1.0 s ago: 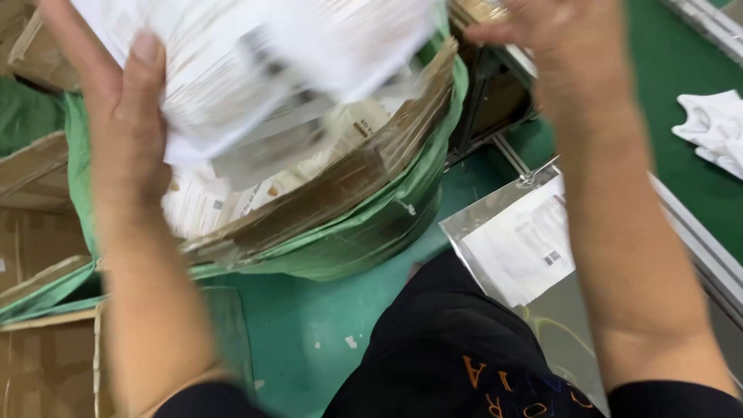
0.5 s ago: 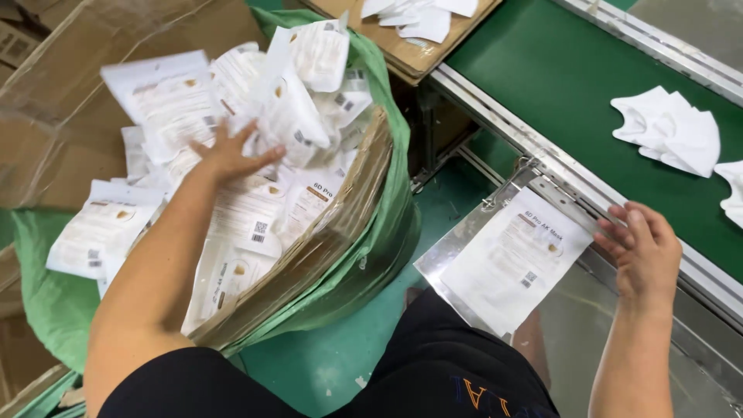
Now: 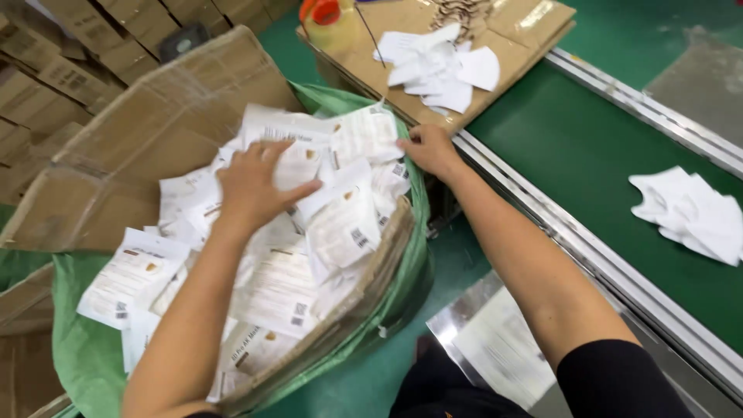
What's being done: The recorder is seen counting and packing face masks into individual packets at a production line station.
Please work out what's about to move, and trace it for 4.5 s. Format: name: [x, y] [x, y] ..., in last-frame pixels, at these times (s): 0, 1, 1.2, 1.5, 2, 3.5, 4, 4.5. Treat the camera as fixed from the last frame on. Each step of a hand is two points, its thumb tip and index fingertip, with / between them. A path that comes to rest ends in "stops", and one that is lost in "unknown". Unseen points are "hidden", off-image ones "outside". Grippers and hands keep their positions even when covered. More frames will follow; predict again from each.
bunch of white mask packets: [296, 186] hidden hidden hidden [289, 162] stops
stack of white face masks: hidden outside outside outside [722, 249] [740, 327] outside outside
stack of white face masks: [691, 212] [691, 212] [691, 212] [600, 160] [615, 199] hidden hidden hidden
left hand: [322, 201]/[299, 160] [491, 70]/[489, 47] [564, 123]/[555, 95] [592, 125]/[546, 90] [609, 189]/[596, 176] [687, 336]/outside [713, 313]/outside [638, 406]/[727, 350]
right hand: [399, 138]/[411, 127] outside outside outside [678, 257]/[708, 227] [706, 330]/outside outside [651, 384]/[672, 386]

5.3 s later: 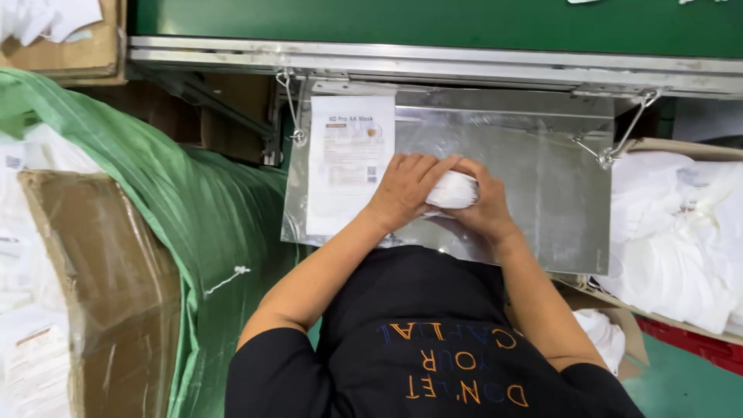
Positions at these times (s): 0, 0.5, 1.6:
stack of white face masks: [452, 190] [439, 191] [489, 133]
left hand: [432, 204]/[448, 147] [431, 197]/[434, 145] [448, 170]/[444, 153]
right hand: [431, 202]/[455, 152] [443, 194]/[445, 168] [488, 144]/[499, 114]

